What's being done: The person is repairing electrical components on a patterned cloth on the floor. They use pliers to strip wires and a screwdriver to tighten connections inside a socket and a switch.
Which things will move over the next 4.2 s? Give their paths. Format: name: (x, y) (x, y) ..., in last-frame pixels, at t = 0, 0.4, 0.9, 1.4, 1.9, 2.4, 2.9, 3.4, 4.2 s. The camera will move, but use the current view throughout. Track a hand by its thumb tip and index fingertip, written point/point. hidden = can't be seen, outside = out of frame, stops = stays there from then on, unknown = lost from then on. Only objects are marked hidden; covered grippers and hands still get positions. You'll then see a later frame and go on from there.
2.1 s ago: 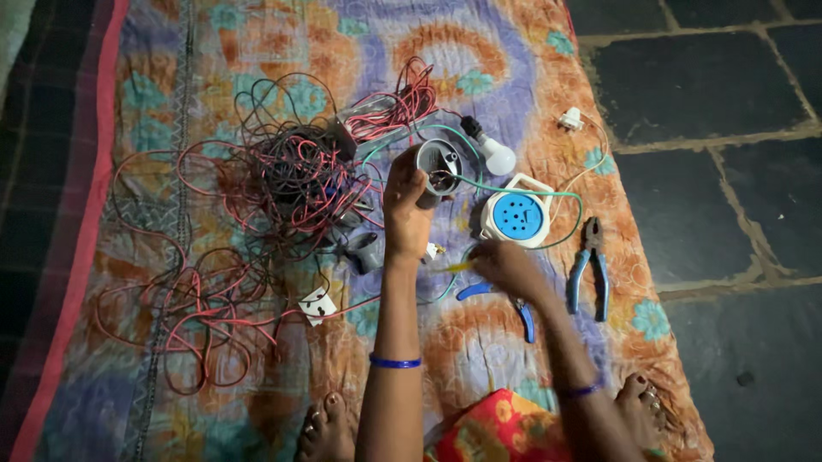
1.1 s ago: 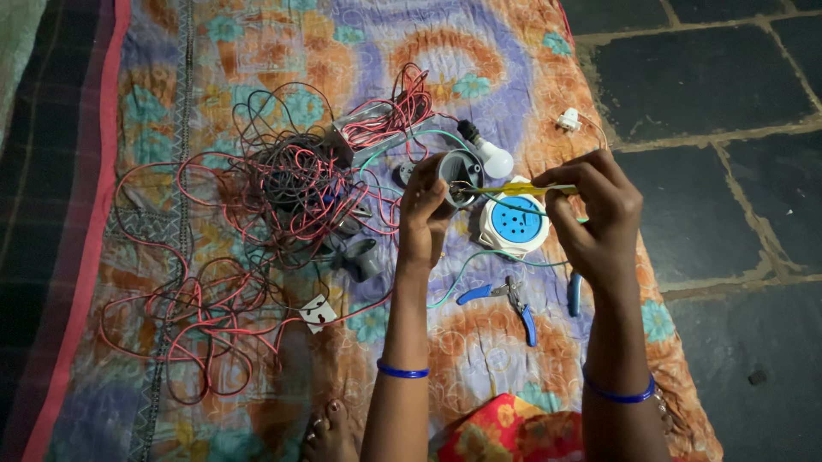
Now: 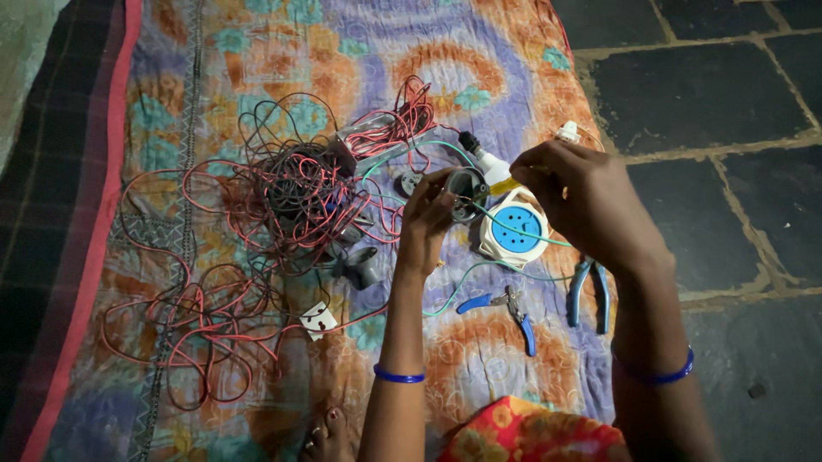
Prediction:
yellow screwdriver: (501, 187) (503, 186) (518, 195) (517, 194) (504, 195) (510, 189) (509, 188) (498, 193) (504, 190)
right hand: (515, 178)/(519, 167) (509, 192)/(508, 174) (531, 201)/(530, 184) (533, 201)/(530, 182) (530, 199)/(520, 191) (543, 190)/(528, 186) (536, 188)/(525, 188) (512, 197)/(506, 188) (489, 203)/(514, 196)

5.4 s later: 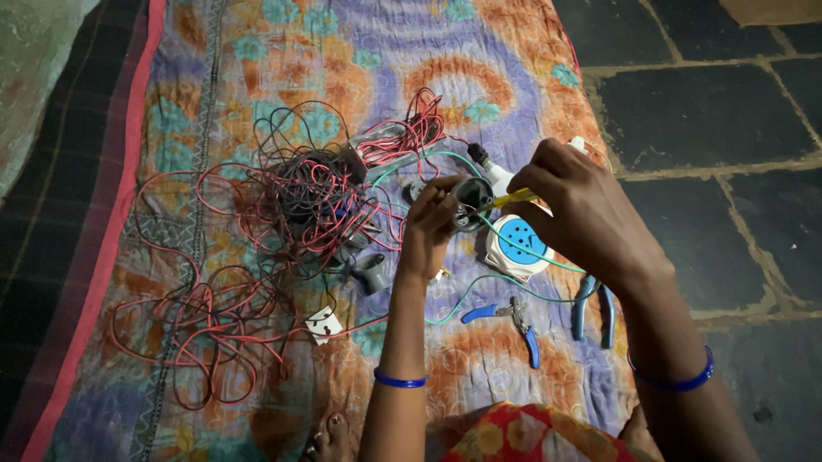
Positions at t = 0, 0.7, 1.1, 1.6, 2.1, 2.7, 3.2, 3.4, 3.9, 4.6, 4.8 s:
grey lamp holder: (471, 203) (476, 205) (474, 204) (482, 208) (474, 206) (475, 206) (467, 205) (452, 200) (465, 202) stops
yellow screwdriver: (512, 198) (517, 203) (518, 207) (530, 203) (516, 207) (513, 209) (499, 207) (487, 208) (498, 211) (515, 218) (516, 216)
green wire: (529, 254) (537, 259) (535, 260) (538, 266) (535, 264) (531, 267) (522, 262) (514, 261) (517, 261) (525, 272) (525, 272)
left hand: (454, 198)/(460, 182) (461, 199)/(470, 184) (457, 196)/(465, 183) (466, 201)/(477, 186) (457, 198)/(467, 184) (461, 199)/(470, 185) (453, 198)/(462, 182) (432, 193)/(440, 179) (449, 195)/(458, 180) stops
right hand: (506, 207)/(514, 192) (507, 219)/(521, 191) (513, 214)/(521, 201) (505, 213)/(529, 203) (507, 225)/(513, 197) (507, 222)/(519, 209) (498, 209)/(495, 196) (485, 223)/(484, 195) (487, 220)/(502, 215) (512, 224)/(511, 212) (518, 221)/(510, 212)

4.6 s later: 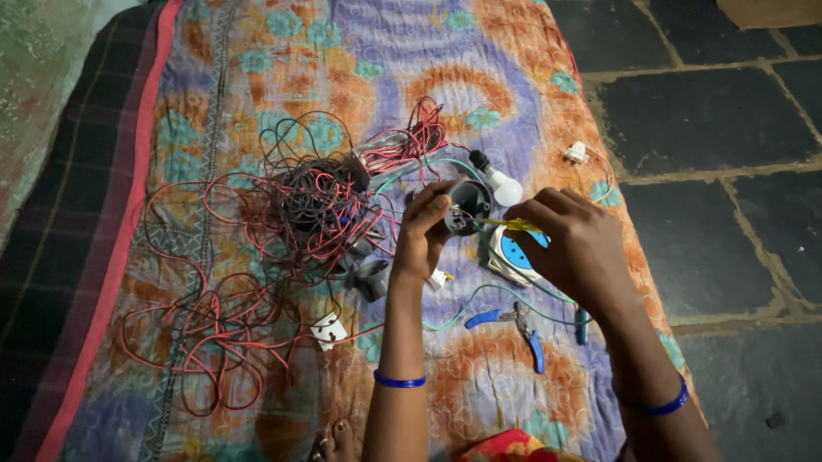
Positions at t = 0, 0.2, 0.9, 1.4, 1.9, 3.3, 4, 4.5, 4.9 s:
grey lamp holder: (466, 207) (469, 207) (473, 206) (477, 209) stops
left hand: (444, 199)/(456, 184) (447, 199)/(460, 185) (452, 199)/(463, 182) (462, 201)/(471, 188) stops

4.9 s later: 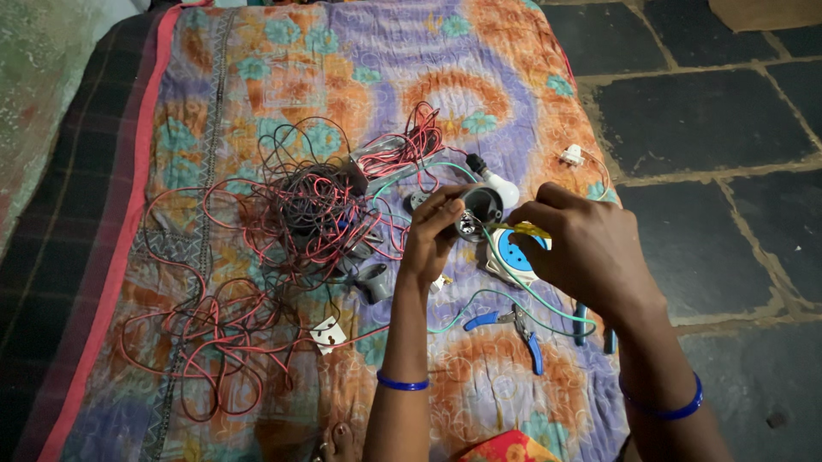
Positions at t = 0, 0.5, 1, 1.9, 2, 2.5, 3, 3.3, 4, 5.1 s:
grey lamp holder: (480, 212) (482, 213) (488, 209) (462, 213) (470, 217) (495, 221) (504, 212) (474, 196) (439, 212) (445, 232)
yellow screwdriver: (524, 228) (521, 230) (526, 210) (533, 182) (513, 192) (508, 206) (517, 195) (546, 201) (546, 257) hidden
green wire: (529, 290) (529, 292) (518, 299) (530, 277) (530, 279) (526, 305) (577, 298) (518, 235) (505, 210) (494, 215)
left hand: (460, 203)/(471, 189) (463, 203)/(473, 190) (470, 203)/(478, 190) (433, 198)/(444, 190) (438, 201)/(451, 192) (458, 202)/(468, 191) (467, 204)/(475, 187) (446, 196)/(448, 184) (422, 204)/(427, 205) (449, 229)/(444, 234)
right hand: (518, 238)/(513, 224) (516, 239)/(511, 224) (501, 231)/(508, 229) (515, 213)/(527, 205) (493, 221)/(511, 215) (491, 222)/(502, 211) (490, 208)/(513, 202) (526, 203)/(531, 196) (535, 269)/(531, 274) (441, 295)/(441, 279)

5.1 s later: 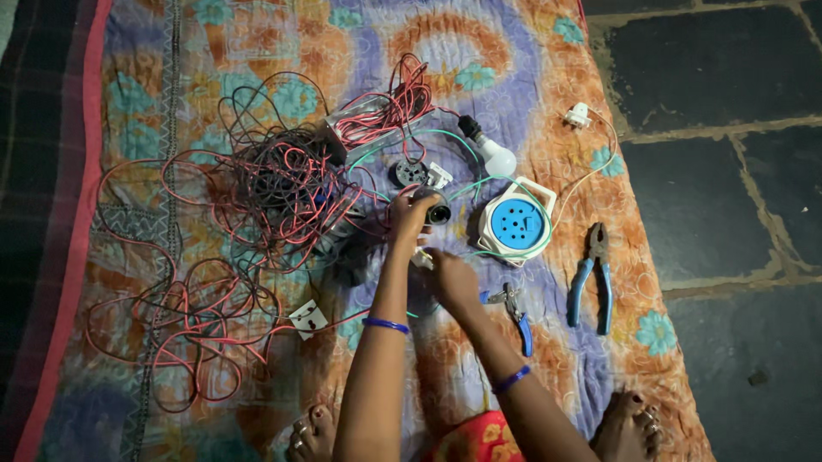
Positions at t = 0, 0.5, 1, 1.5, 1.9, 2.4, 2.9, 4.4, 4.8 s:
grey lamp holder: (430, 208) (437, 212) (444, 232) stops
yellow screwdriver: hidden (425, 267) (430, 258) (435, 250) (462, 236) (528, 236) (485, 248) (461, 247) (462, 251)
small white switch: (438, 176) (438, 176) (432, 178) (433, 177) (428, 171) (439, 250) (436, 260) (443, 253) (447, 259)
left hand: (437, 197)/(431, 202) (445, 204)/(423, 209) (442, 195)/(422, 191) (430, 189)/(424, 170) (438, 184)/(419, 163) (440, 264)/(435, 235) (431, 260)/(439, 242) (439, 252)/(442, 237) (341, 270)/(337, 268)
right hand: (427, 269)/(428, 251) (424, 283)/(427, 253) (427, 267)/(437, 258) (429, 263)/(437, 260) (453, 258)/(458, 254) (504, 249)/(505, 249) (469, 266)/(469, 262) (447, 265)/(460, 265) (450, 268)/(460, 269)

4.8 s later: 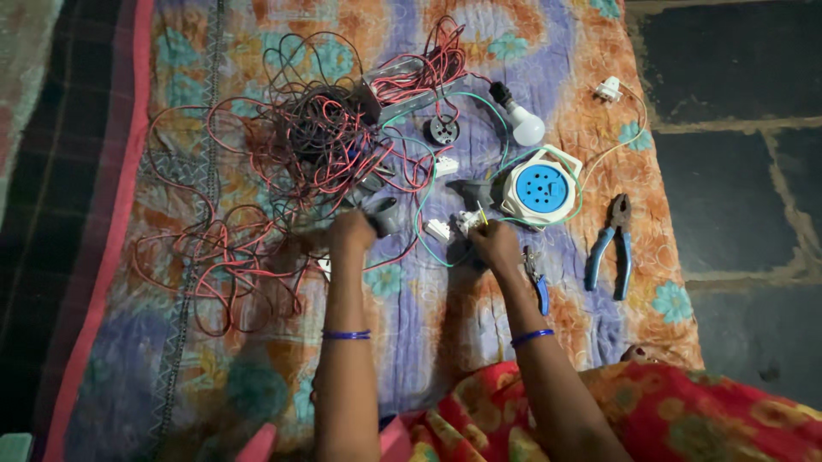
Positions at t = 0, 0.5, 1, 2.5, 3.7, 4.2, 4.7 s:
yellow screwdriver: (483, 216) (511, 212) (478, 211) (499, 181) (511, 175) (525, 177) (527, 177)
white square socket: (325, 266) (347, 264) (387, 228) (450, 169) (467, 145) (474, 142) (476, 138)
left hand: (366, 227)/(362, 226) (344, 237)/(345, 233) (382, 222)/(392, 210) (440, 173)/(446, 167) (459, 142)/(465, 126) (468, 139)/(474, 123) (473, 138)/(481, 122)
right hand: (470, 231)/(479, 234) (493, 224)/(498, 225) (465, 224)/(474, 227) (472, 195)/(473, 185) (517, 182)/(512, 168) stops

